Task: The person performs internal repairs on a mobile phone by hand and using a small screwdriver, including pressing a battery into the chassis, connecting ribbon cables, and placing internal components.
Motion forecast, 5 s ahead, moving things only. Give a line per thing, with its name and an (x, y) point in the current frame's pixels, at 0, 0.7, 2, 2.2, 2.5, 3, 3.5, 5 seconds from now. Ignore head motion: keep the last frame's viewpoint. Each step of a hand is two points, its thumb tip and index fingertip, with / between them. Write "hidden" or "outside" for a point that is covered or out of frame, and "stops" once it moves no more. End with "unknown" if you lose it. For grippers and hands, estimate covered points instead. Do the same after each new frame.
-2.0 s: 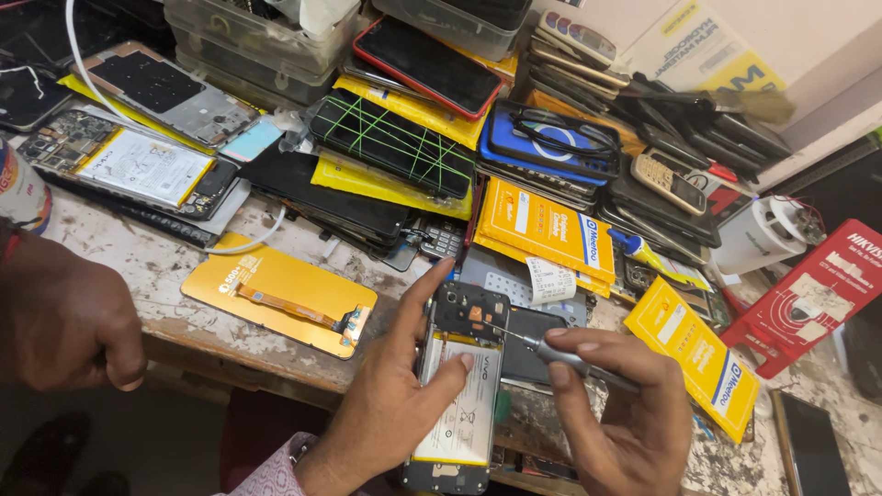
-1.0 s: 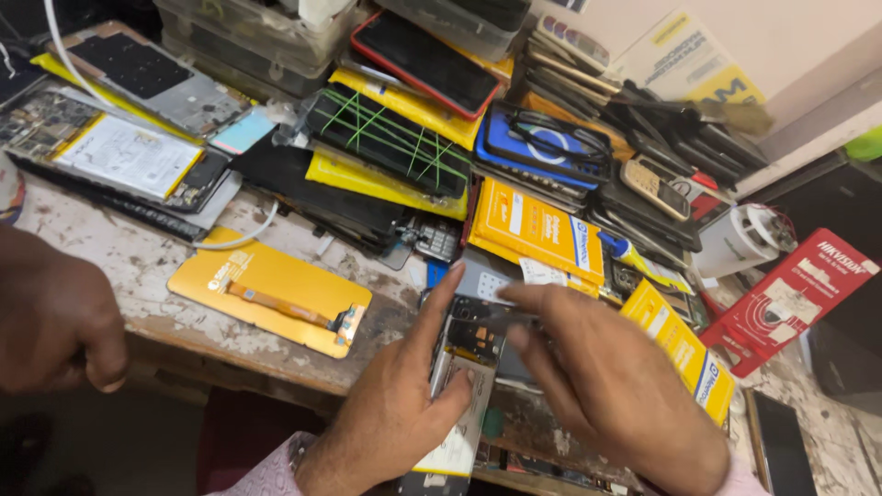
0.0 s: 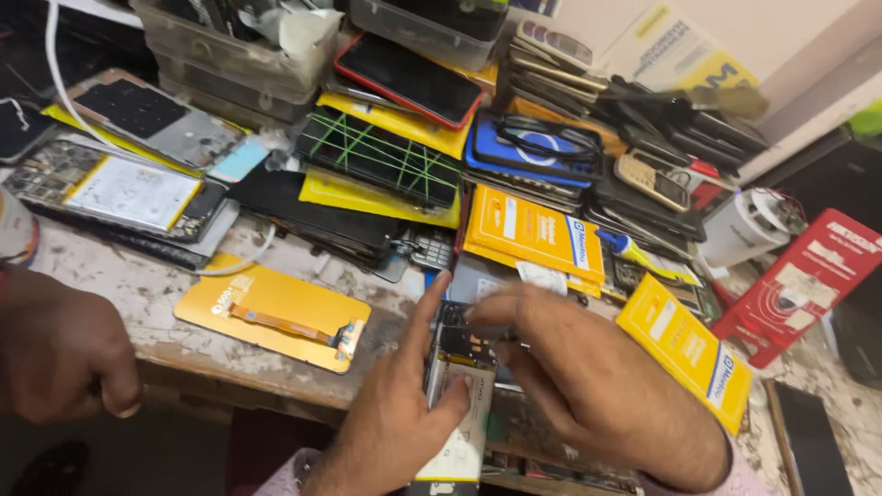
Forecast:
opened Vivo phone with exposed battery: (456, 406) (456, 401) (451, 396) (451, 402) (448, 400) (445, 394) (449, 393) (456, 386)
small silver screwdriver: (496, 332) (491, 314) hidden hidden hidden (497, 324) (514, 321) (508, 290)
left hand: (466, 382)/(439, 265) (458, 378)/(440, 267) (455, 376)/(435, 265) (456, 377)/(433, 266) (455, 374)/(429, 266) (456, 376)/(413, 264) (456, 381)/(418, 270) (452, 386)/(426, 276)
right hand: (499, 343)/(487, 303) (503, 338)/(498, 298) (485, 342)/(483, 310) (479, 347)/(476, 316) (474, 339)/(476, 304) (482, 345)/(483, 319) (512, 338)/(515, 313) (472, 317)/(470, 306)

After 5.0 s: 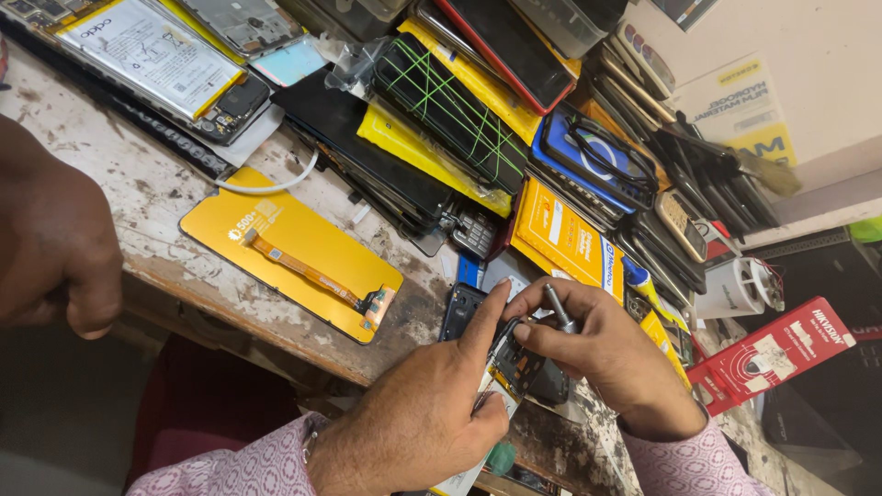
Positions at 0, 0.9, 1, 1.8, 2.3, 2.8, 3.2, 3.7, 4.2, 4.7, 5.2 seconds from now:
small silver screwdriver: (562, 316) (562, 316) (562, 316) (690, 339) (615, 368) (585, 342) (628, 404) (592, 404) stops
left hand: (493, 405)/(484, 278) (491, 403)/(489, 282) (491, 405)/(488, 283) (487, 358)/(462, 244) (481, 346)/(453, 255) (485, 348)/(478, 280) (511, 359)/(516, 349) (525, 372)/(524, 351) (522, 362)/(516, 355) (520, 359)/(524, 355) (517, 359)/(523, 357)
right hand: (519, 333)/(512, 319) (517, 336)/(514, 321) (517, 337)/(513, 322) (737, 319)/(697, 320) (597, 369)/(625, 350) (569, 343)/(593, 323) (628, 414)/(668, 405) (588, 414)/(627, 408) (584, 418)/(625, 416) (578, 422)/(617, 417) (578, 420)/(622, 410)

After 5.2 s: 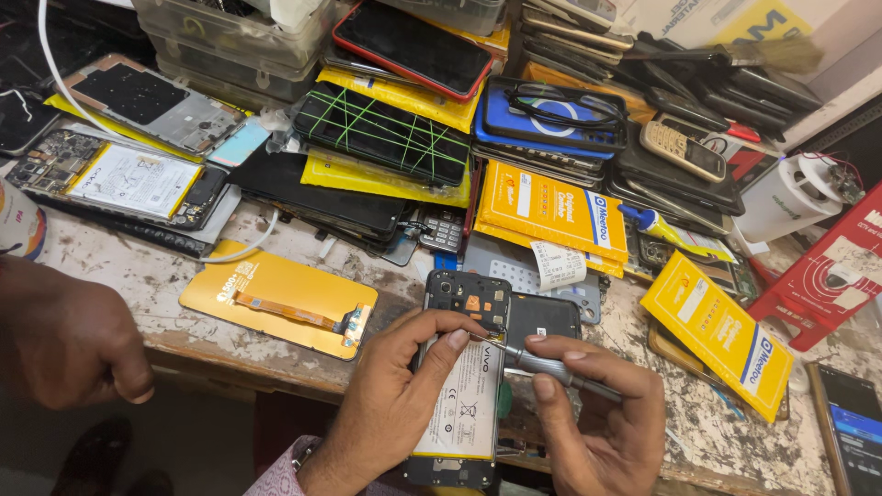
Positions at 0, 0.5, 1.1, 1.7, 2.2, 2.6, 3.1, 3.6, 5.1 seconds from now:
opened Vivo phone with exposed battery: (460, 380) (459, 380) (460, 381) (468, 392) (464, 395) (461, 393) (469, 403) (463, 402) (461, 368)
small silver screwdriver: (551, 368) (552, 372) (581, 368) (640, 360) (574, 334) (552, 319) (532, 316) (541, 311) (619, 368)
left hand: (461, 337)/(477, 334) (462, 339)/(475, 336) (461, 337)/(477, 299) (468, 370)/(440, 260) (470, 373)/(444, 259) (470, 371)/(448, 259) (473, 379)/(456, 267) (465, 380)/(446, 269) (455, 345)/(420, 255)
right hand: (543, 381)/(578, 359) (544, 384)/(576, 366) (568, 381)/(608, 360) (630, 371)/(679, 351) (564, 349)/(591, 324) (554, 341)/(556, 311) (548, 326)/(543, 283) (554, 346)/(538, 297) (608, 373)/(624, 353)

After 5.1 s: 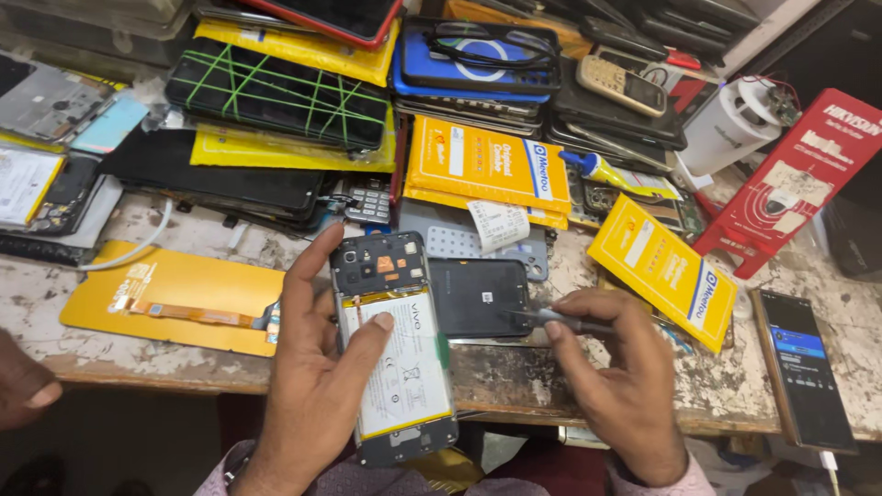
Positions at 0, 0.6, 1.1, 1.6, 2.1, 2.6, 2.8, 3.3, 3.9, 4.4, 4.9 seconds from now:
opened Vivo phone with exposed battery: (394, 349) (399, 360) (400, 363) (403, 361) (406, 359) (406, 359) (406, 360) (415, 357) stops
small silver screwdriver: (565, 322) (550, 305) (505, 321) (504, 325) (504, 327) (500, 330) (499, 331) (534, 315) (556, 293) (523, 291) (463, 274)
left hand: (385, 325)/(334, 229) (408, 327)/(416, 297) (410, 323)/(415, 314) (409, 322)/(412, 318) (409, 321)/(413, 321) (408, 322)/(414, 319) (410, 323)/(413, 319) (415, 335)/(418, 331) (421, 354)/(417, 350) (417, 356)/(416, 351) (414, 356)/(419, 351)
right hand: (554, 329)/(568, 306) (544, 315)/(566, 287) (502, 334)/(522, 304) (500, 339)/(519, 312) (498, 342)/(519, 315) (496, 349)/(517, 324) (495, 352)/(516, 330) (529, 332)/(559, 310) (547, 304)/(575, 279) (516, 304)/(543, 279) (465, 286)/(483, 264)

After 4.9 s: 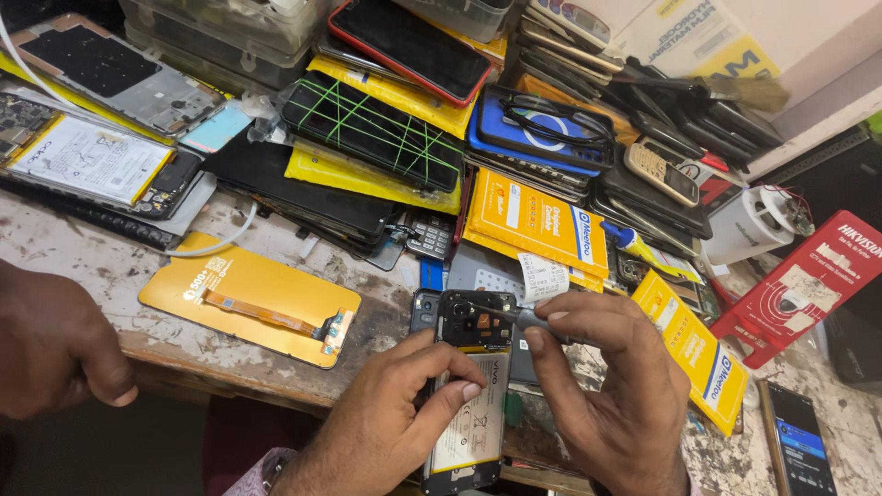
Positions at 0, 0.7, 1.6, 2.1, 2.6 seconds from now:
small silver screwdriver: (540, 322) (524, 319) (508, 313) (509, 314) (504, 319)
right hand: (536, 333)/(565, 317) (525, 329)/(554, 314) (515, 328)/(516, 274) (515, 320)/(514, 278) (517, 336)/(507, 295)

